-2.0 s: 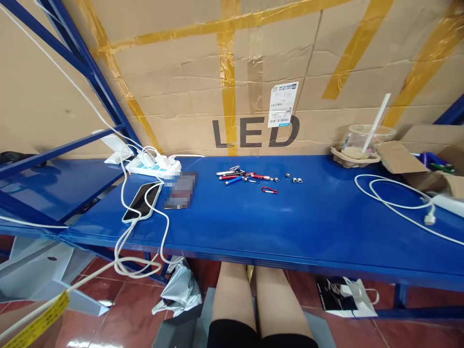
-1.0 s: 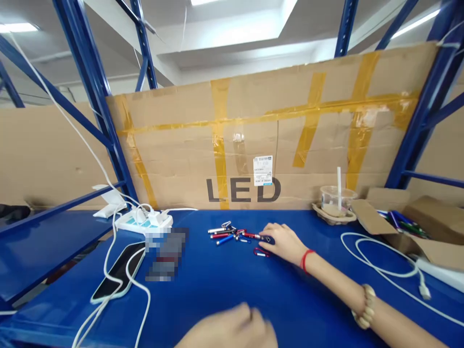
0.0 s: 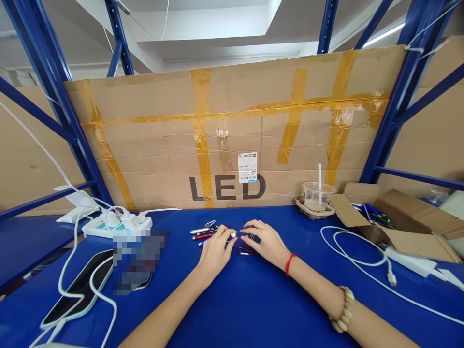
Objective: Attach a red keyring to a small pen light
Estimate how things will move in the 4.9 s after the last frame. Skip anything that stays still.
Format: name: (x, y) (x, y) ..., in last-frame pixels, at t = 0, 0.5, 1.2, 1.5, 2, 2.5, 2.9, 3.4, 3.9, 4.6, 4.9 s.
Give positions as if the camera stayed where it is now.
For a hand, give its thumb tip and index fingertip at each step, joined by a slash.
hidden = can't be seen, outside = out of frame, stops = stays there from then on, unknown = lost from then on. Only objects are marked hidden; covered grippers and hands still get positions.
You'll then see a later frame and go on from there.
red pen light: (231, 237) (235, 242) (236, 250) (232, 246) (233, 239) (233, 235) (236, 236) (238, 238) (239, 241) stops
left hand: (234, 237)/(237, 235) (238, 242)/(237, 244) (239, 249)/(239, 253) (238, 243)/(236, 248) (237, 242)/(238, 243) (235, 239)/(240, 230) (236, 238)/(243, 232) (241, 241)/(246, 238) (241, 242)/(244, 244) (244, 242)/(250, 239) (243, 243)/(248, 244)
right hand: (243, 237)/(240, 234) (249, 238)/(246, 239) (249, 241)/(250, 242) (247, 231)/(244, 232) (243, 236)/(240, 238) (255, 239)/(254, 239) (252, 235)/(250, 234) (249, 229)/(248, 232) (245, 237)/(246, 237) (246, 239)/(247, 238) (247, 242)/(244, 237)

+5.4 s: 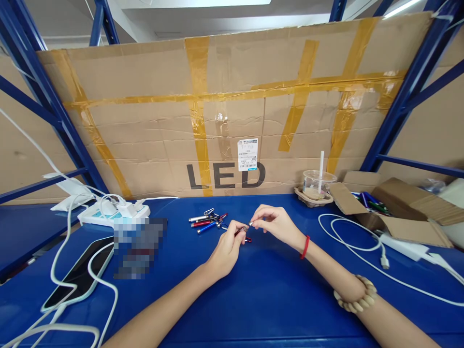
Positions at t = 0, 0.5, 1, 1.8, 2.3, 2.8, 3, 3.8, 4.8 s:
small silver end cap: (251, 223) (250, 235) (248, 233) (246, 230) (247, 237) (246, 234) (246, 233) (243, 233) hidden
left hand: (243, 231)/(246, 233) (247, 240)/(250, 240) (243, 233)/(251, 229) (241, 232)/(248, 233) (244, 238)/(244, 242) (243, 236)/(243, 242) (243, 235)/(246, 237) (240, 234)/(247, 234) (241, 235)/(245, 239)
right hand: (250, 223)/(250, 223) (248, 238)/(255, 234) (243, 232)/(254, 236) (248, 232)/(246, 229) (247, 238)/(250, 240) (245, 238)/(253, 240) (246, 236)/(251, 238) (242, 235)/(249, 238) (240, 239)/(247, 241)

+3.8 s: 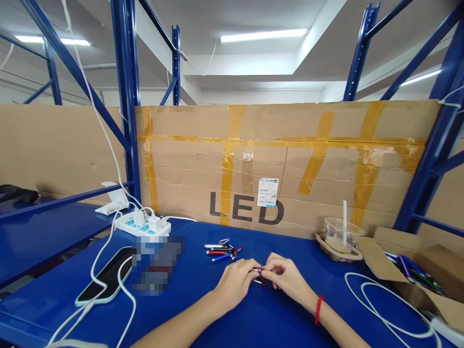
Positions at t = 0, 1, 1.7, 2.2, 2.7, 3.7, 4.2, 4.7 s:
red pen light: (257, 270) (257, 272) (257, 266) (257, 260) (259, 269) (257, 269) stops
small silver end cap: (260, 270) hidden hidden (260, 259) (262, 268) hidden hidden hidden
left hand: (257, 270)/(263, 272) (258, 272)/(262, 277) (258, 266)/(264, 268) (256, 260)/(263, 261) (258, 270)/(264, 277) (261, 271)/(265, 272) (257, 271)/(257, 270) (258, 271)/(257, 270)
right hand: (259, 272)/(265, 277) (258, 275)/(264, 280) (260, 264)/(267, 274) (264, 261)/(259, 257) (262, 270)/(267, 276) (260, 267)/(265, 271) (255, 267)/(259, 268) (257, 266)/(258, 266)

